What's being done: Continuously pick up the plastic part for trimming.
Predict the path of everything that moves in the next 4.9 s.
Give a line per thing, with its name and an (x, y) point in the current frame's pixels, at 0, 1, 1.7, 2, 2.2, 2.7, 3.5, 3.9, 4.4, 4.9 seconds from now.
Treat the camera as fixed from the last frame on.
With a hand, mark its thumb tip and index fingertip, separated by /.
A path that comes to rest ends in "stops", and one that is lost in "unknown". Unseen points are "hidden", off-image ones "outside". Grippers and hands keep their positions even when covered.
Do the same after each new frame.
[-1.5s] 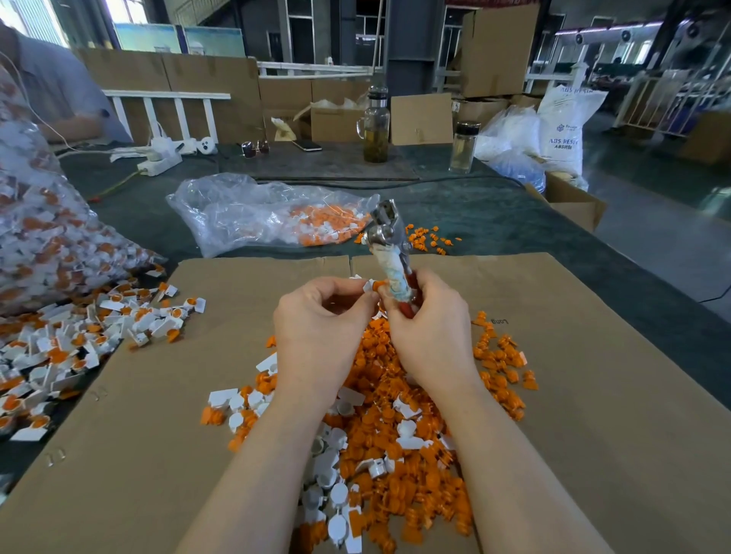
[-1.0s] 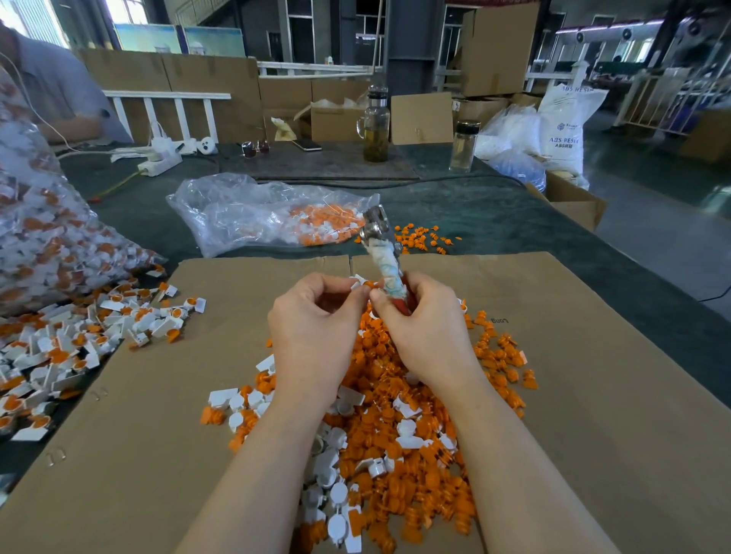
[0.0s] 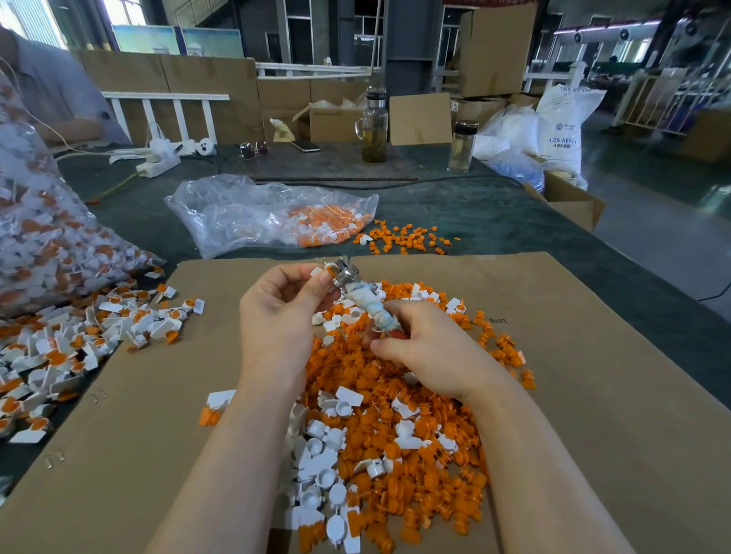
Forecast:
pliers with taped red handles: (365, 297) (395, 288) (384, 313) (382, 316) (382, 315) (382, 312) (401, 264) (399, 256) (395, 256) (388, 261)
small white and orange plastic part: hidden (329, 340) (329, 340) (329, 340) (331, 338) (334, 308) (342, 288) (353, 291) (367, 287) (368, 287)
left hand: (325, 275)/(325, 272) (166, 325)/(172, 315) (322, 326)/(330, 322) (334, 339)/(332, 330) (337, 333)/(331, 329) (326, 307)/(342, 296) (345, 280)/(346, 292) (358, 296)/(355, 294) (368, 292)/(363, 285) (368, 292)/(364, 285)
right hand: (365, 340)/(361, 335) (397, 314)/(408, 323) (392, 337)/(403, 325) (390, 341)/(402, 338) (391, 341)/(402, 338) (394, 337)/(408, 339) (385, 294)/(387, 296) (377, 284)/(385, 284) (375, 285)/(391, 281) (371, 292)/(380, 285)

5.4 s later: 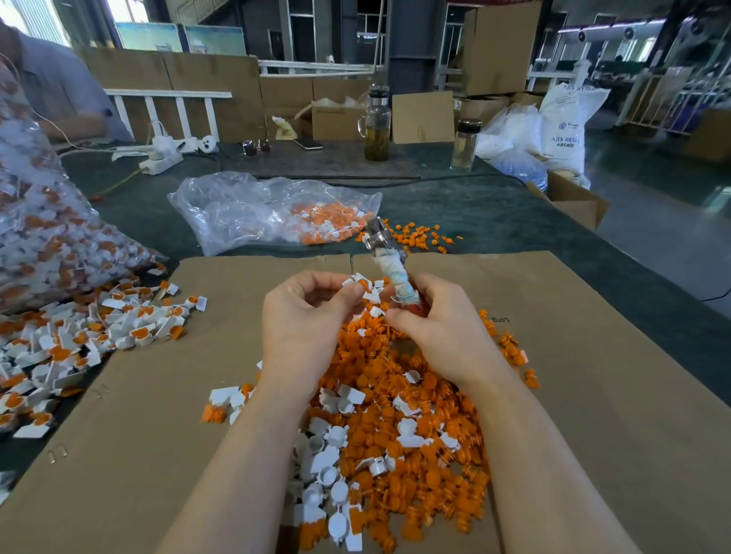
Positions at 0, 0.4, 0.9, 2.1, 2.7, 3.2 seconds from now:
pliers with taped red handles: (392, 266) (383, 284) (371, 296) (398, 302) (382, 320) (386, 308)
small white and orange plastic part: (355, 284) (341, 274) (330, 268) hidden hidden hidden
left hand: (358, 286)/(353, 284) (344, 276)/(340, 274) (332, 271)/(334, 272) (137, 326)/(147, 314) (299, 330)/(269, 334) (300, 340)/(289, 350)
right hand: (385, 308)/(384, 298) (380, 330)/(376, 315) (381, 340)/(368, 338) (401, 328)/(418, 330) (386, 344)/(401, 337) (389, 329)/(398, 311)

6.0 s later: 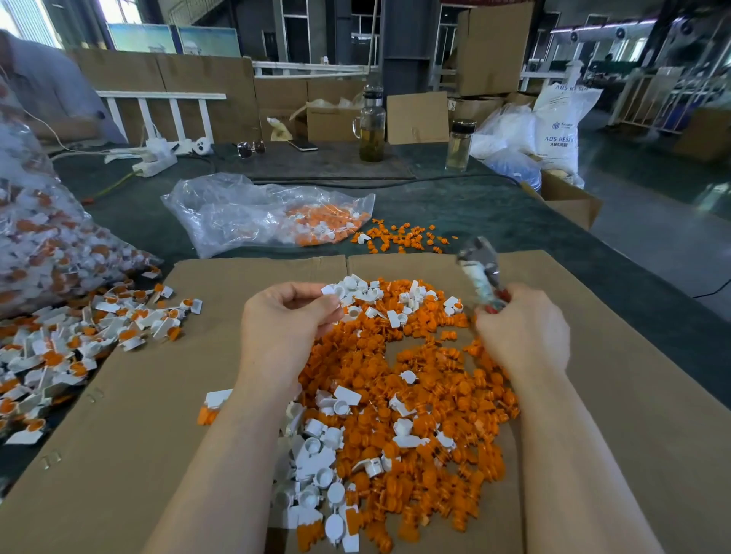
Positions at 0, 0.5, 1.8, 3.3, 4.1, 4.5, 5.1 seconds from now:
pliers with taped red handles: (482, 275) (426, 308) (398, 257) (380, 269) (364, 299) (356, 301) (396, 288)
small white and orange plastic part: (331, 291) (338, 296) (358, 283) (338, 279) (323, 272) (317, 275) hidden
left hand: (335, 296)/(329, 290) (343, 300)/(336, 295) (362, 293)/(355, 288) (337, 281)/(335, 283) (325, 278)/(326, 279) (320, 281)/(322, 282) (140, 325)/(151, 317)
right hand: (485, 311)/(490, 309) (448, 337)/(455, 335) (369, 283)/(378, 277) (362, 307)/(359, 298) (368, 341)/(359, 335) (365, 341)/(357, 339) (395, 317)/(407, 325)

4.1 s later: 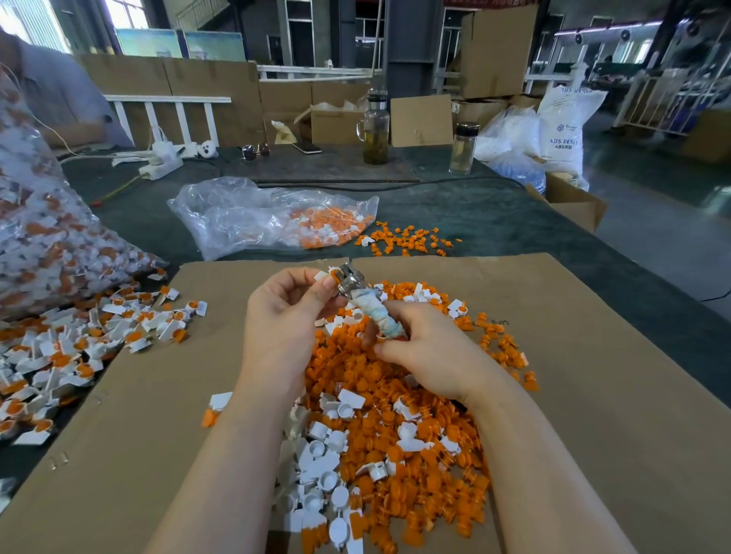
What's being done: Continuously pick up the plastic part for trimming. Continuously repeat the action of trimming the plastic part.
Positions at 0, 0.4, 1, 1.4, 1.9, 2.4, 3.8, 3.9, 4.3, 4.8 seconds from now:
pliers with taped red handles: (369, 302) (360, 304) (400, 291) (334, 343) (357, 334) (359, 331) (384, 327) (381, 324) (389, 296) (339, 305)
left hand: (330, 281)/(331, 281) (325, 284)/(327, 285) (146, 326)/(158, 318) (210, 289)/(210, 287) (309, 435)/(318, 383) (335, 382)/(332, 339) (315, 418)/(316, 345) (326, 400)/(321, 336) (373, 334)/(354, 303) (360, 275)/(361, 299)
right hand: (373, 343)/(363, 338) (369, 343)/(361, 342) (399, 320)/(412, 328) (339, 379)/(347, 359) (355, 377)/(363, 350) (356, 366)/(368, 345) (377, 367)/(396, 346) (377, 360)/(393, 343) (377, 325)/(403, 314) (369, 338)/(376, 283)

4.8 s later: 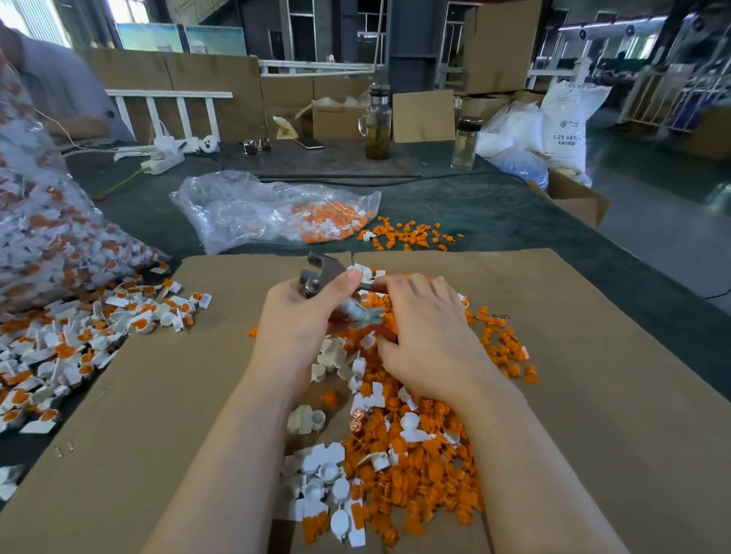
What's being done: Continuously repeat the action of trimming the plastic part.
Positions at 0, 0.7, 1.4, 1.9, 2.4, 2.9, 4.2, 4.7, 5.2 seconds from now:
pliers with taped red handles: (340, 297) (392, 296) (381, 303) (393, 270) (404, 252) (404, 246) (396, 243) (394, 243) (394, 257)
small white and orange plastic part: hidden hidden (339, 302) (338, 294) (361, 294) (360, 289) (365, 288) (366, 289) (339, 276)
left hand: (362, 267)/(362, 291) (371, 359)/(371, 312) (337, 300)/(341, 293) (349, 288)/(351, 299) (373, 302)/(368, 298) (369, 294)/(360, 289) (366, 294)/(362, 288) (368, 287)/(360, 286) (341, 280)/(338, 280)
right hand: (370, 330)/(377, 276) (402, 330)/(413, 320) (394, 325)/(404, 321) (384, 309)/(390, 308) (378, 287)/(380, 286) (376, 288)/(381, 273) (373, 289)/(388, 265) (371, 290)/(388, 267) (384, 305)/(380, 298)

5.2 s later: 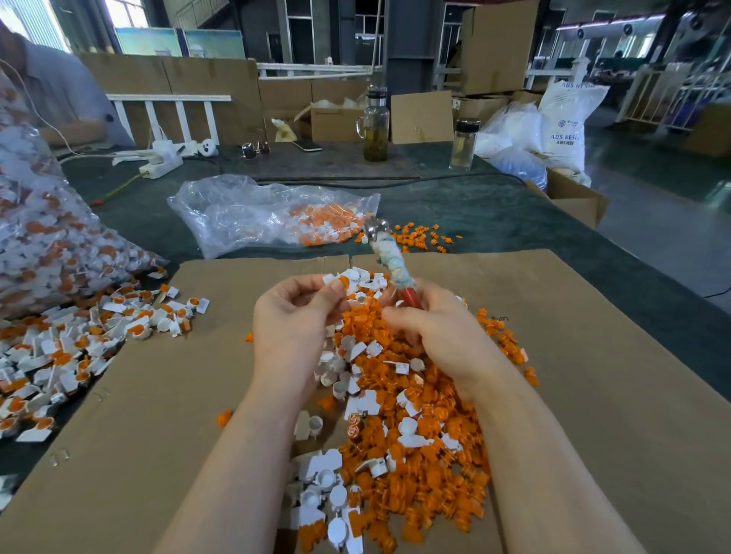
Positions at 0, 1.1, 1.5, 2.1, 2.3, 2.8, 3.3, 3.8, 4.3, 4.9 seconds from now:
pliers with taped red handles: (391, 260) (356, 298) (350, 298) (398, 283) (390, 296) (376, 310) (383, 281) (387, 263) (388, 253) (392, 248)
small white and orange plastic part: (336, 280) (308, 270) (303, 271) hidden hidden hidden hidden hidden hidden hidden
small white plastic part: hidden hidden hidden hidden hidden hidden hidden (349, 330) (345, 292) (352, 284)
left hand: (337, 284)/(335, 285) (312, 273)/(315, 273) (308, 275)/(313, 275) (189, 308)/(193, 304) (161, 324)/(167, 312) (292, 292)/(290, 285) (354, 340)/(344, 323) (365, 333)/(356, 320) (354, 293)/(347, 294) (362, 292)/(354, 292)
right hand: (382, 309)/(377, 302) (370, 340)/(353, 309) (368, 339)/(357, 326) (406, 312)/(412, 324) (401, 323)/(408, 329) (390, 333)/(398, 330) (392, 310)/(400, 310) (383, 294)/(387, 299) (368, 286)/(377, 281) (372, 281)/(384, 272)

